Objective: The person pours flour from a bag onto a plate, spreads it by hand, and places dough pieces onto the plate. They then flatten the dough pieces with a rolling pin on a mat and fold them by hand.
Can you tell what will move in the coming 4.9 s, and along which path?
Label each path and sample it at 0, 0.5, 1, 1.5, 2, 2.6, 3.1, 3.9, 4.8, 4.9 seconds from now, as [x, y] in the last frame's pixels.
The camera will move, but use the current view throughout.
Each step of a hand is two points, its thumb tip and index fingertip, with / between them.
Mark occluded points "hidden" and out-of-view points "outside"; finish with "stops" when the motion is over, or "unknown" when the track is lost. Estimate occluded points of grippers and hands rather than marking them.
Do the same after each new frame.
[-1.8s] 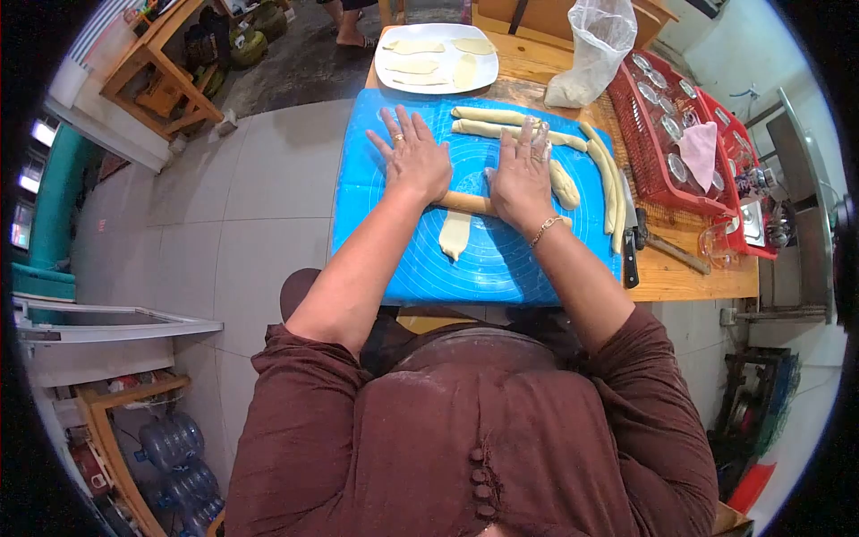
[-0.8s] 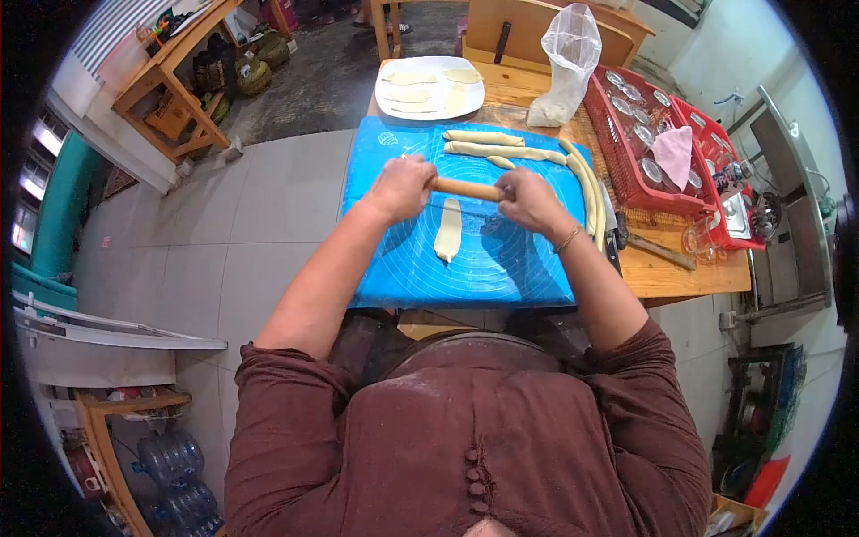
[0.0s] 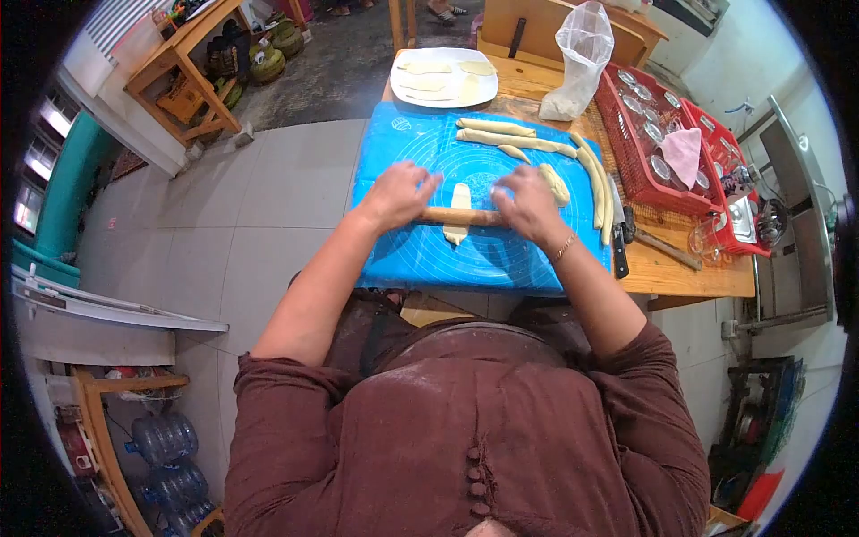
wooden rolling pin: [464, 217] [468, 226] [467, 241] [464, 253] [462, 265] [474, 220] [464, 259] [461, 249] [455, 212] [455, 210]
left hand: [433, 195]/[428, 189] [454, 189]/[432, 157] [447, 220]/[430, 182] unknown
right hand: [492, 196]/[495, 187] [474, 199]/[498, 168] [479, 232]/[497, 189] [478, 266]/[493, 214] [484, 291]/[480, 243] [505, 245]/[492, 220] [485, 266]/[473, 246] [502, 259]/[490, 240] [457, 156]/[479, 121] [456, 155]/[481, 119]

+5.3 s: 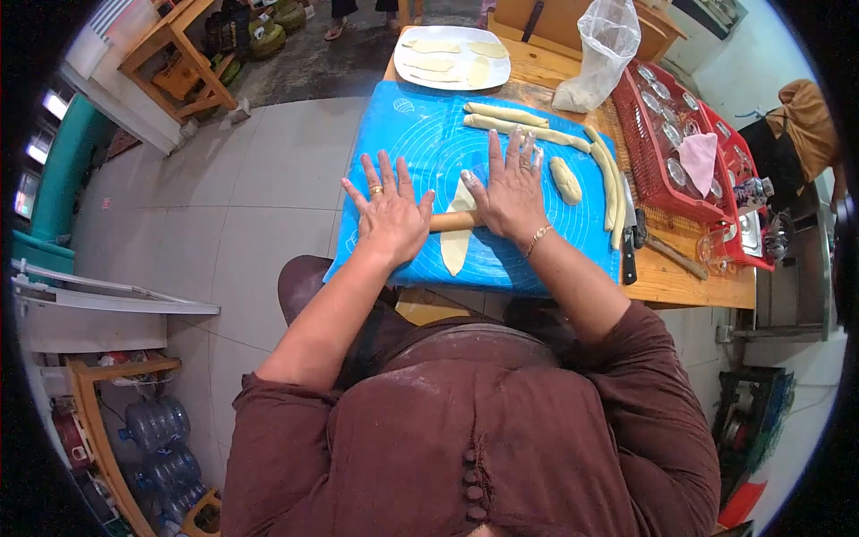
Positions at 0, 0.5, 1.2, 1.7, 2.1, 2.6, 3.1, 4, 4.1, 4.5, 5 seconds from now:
wooden rolling pin: [456, 220] [454, 215] [456, 259] [453, 272] [472, 246] [441, 231] [422, 224] [415, 216] [421, 212] [450, 198] [480, 254]
right hand: [465, 175]/[498, 131] [464, 166]/[494, 127] [476, 262]/[496, 211] [497, 274]/[487, 253] [519, 230]/[506, 216] [462, 198]/[470, 152] [437, 176]/[447, 135] [436, 165]/[444, 127] [437, 166]/[444, 130] [475, 196]/[472, 188] [515, 255]/[494, 232]

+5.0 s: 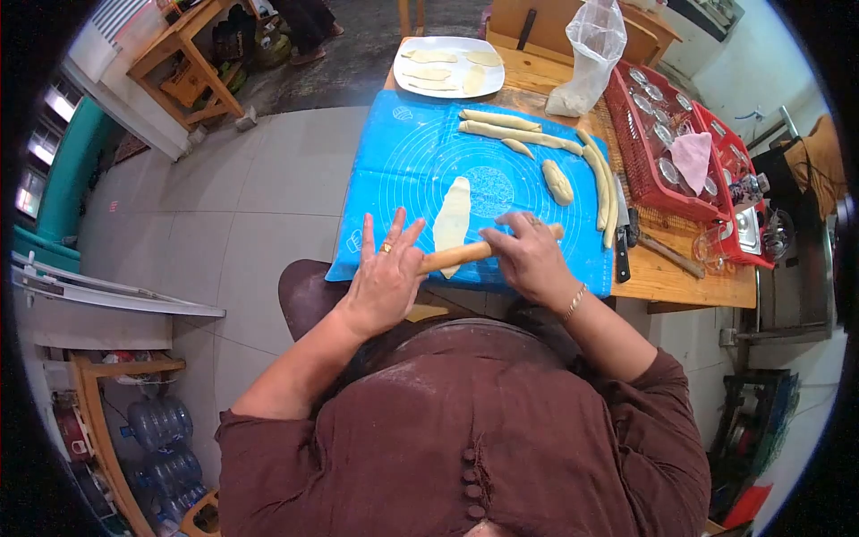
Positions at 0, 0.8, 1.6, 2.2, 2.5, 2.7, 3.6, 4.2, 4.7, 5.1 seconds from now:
wooden rolling pin: [472, 251] [474, 271] [475, 282] [523, 205] [528, 194] [530, 195] [530, 196] [536, 189] stops
long flattened dough piece: [451, 226] [451, 226] [451, 226] [452, 234] [452, 231] [451, 232] [452, 230] [450, 248] [453, 247] [468, 239]
left hand: [418, 277]/[416, 258] [432, 282]/[425, 230] [422, 224]/[427, 209] [466, 193]/[455, 182] [462, 183]/[451, 172] [465, 182]/[459, 176] [467, 180]/[460, 182] [470, 206]/[467, 201] [451, 247]/[457, 223] [457, 256]/[456, 250]
right hand: [506, 252]/[486, 231] [479, 277]/[494, 225] [498, 285]/[492, 265] [532, 227]/[538, 205] [530, 204]/[534, 184] [531, 200]/[536, 181] [526, 203]/[533, 182] [466, 228]/[464, 197] [475, 245]/[467, 236] [490, 229]/[481, 228]

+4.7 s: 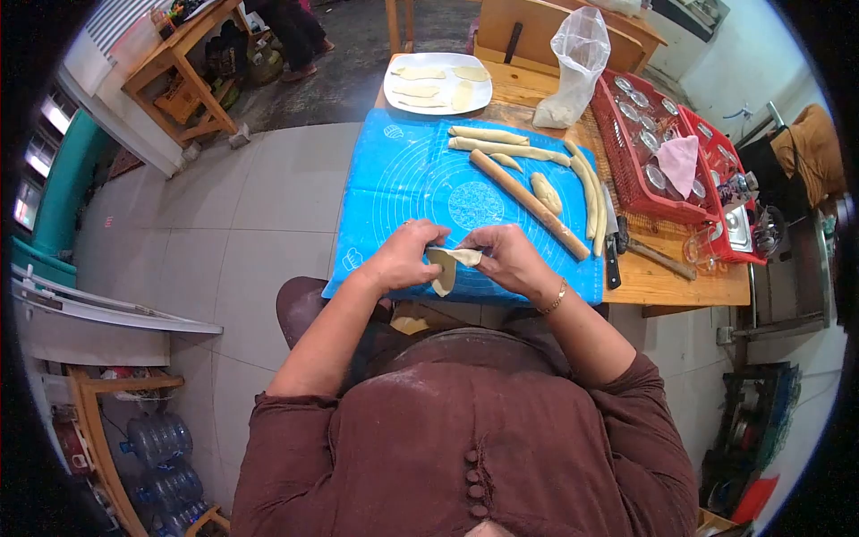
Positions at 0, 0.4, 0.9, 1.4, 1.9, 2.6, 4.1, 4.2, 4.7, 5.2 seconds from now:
long flattened dough piece: [446, 262] [459, 253] [466, 245] [460, 226] [462, 148] [460, 93] stops
left hand: [444, 261]/[449, 238] [449, 271]/[448, 265] [455, 256]/[454, 251] [458, 260]/[458, 237] [459, 168]/[451, 148] [460, 100]/[445, 87] [458, 64]/[452, 73] [460, 77]/[452, 85] [456, 91]/[447, 95] [452, 89]/[441, 88]
right hand: [467, 259]/[459, 250] [480, 243]/[472, 243] [502, 198]/[486, 215] [486, 201]/[477, 207] [484, 114]/[485, 120] [459, 69]/[457, 65] [509, 131]/[507, 136] [508, 137]/[506, 139] [507, 149]/[504, 149] [513, 173]/[508, 174]

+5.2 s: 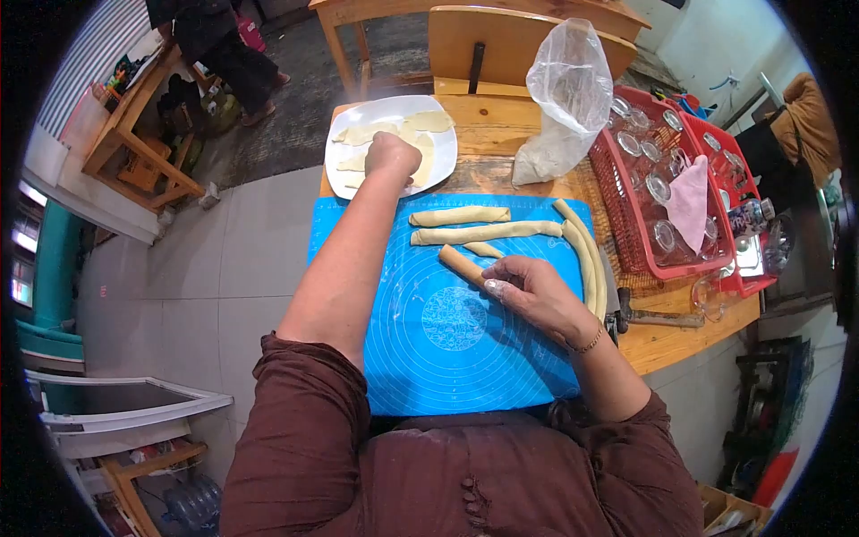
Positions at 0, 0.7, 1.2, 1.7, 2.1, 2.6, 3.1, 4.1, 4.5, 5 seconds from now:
left hand: [405, 155]/[393, 154] [402, 161]/[394, 159] [393, 162]/[380, 159] [393, 171]/[360, 157] [491, 267]/[496, 259] [415, 252]/[409, 247] [399, 183]/[378, 179] [397, 159]/[399, 160] [392, 175]/[392, 175] [488, 245]/[488, 229]
right hand: [491, 286]/[486, 279] [506, 313]/[502, 302] [514, 330]/[509, 315] [536, 335]/[530, 321] [545, 324]/[549, 304] [535, 343]/[551, 318] stops

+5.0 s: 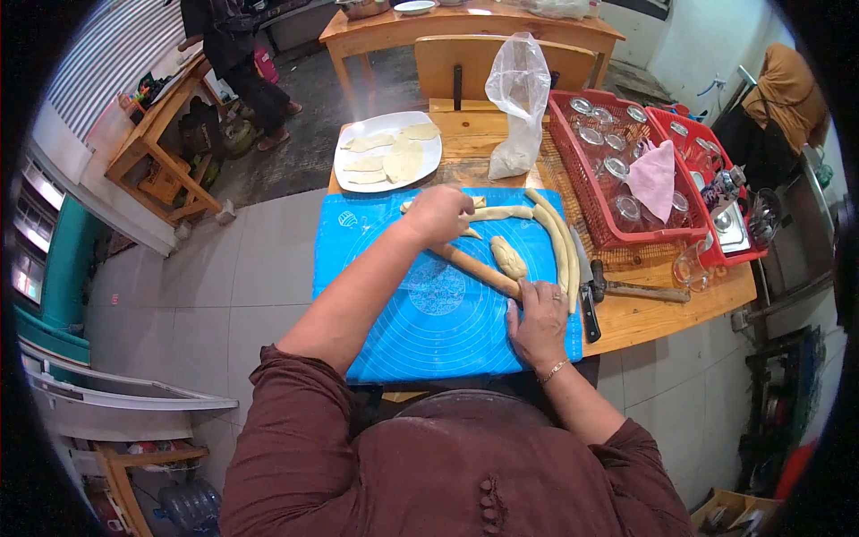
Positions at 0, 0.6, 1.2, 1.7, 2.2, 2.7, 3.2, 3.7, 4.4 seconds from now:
wooden rolling pin: [491, 277] [490, 304] [474, 292] [447, 284] [417, 324] [411, 314] [409, 301] [410, 316] hidden
small tapered dough piece: [470, 234] [466, 233] [393, 302] [413, 304] stops
left hand: [464, 222]/[464, 211] [460, 236]/[463, 230] [389, 303]/[383, 289] [377, 304]/[367, 303] [360, 280]/[345, 258] [374, 286]/[339, 268] [366, 272]/[328, 257] [376, 293]/[334, 270] unknown
right hand: [512, 306]/[526, 283] [500, 318]/[516, 308] [499, 313]/[516, 302] [478, 313]/[497, 303] [433, 332]/[449, 319] [423, 296]/[437, 250] [412, 273]/[426, 226] [422, 298]/[429, 247] unknown

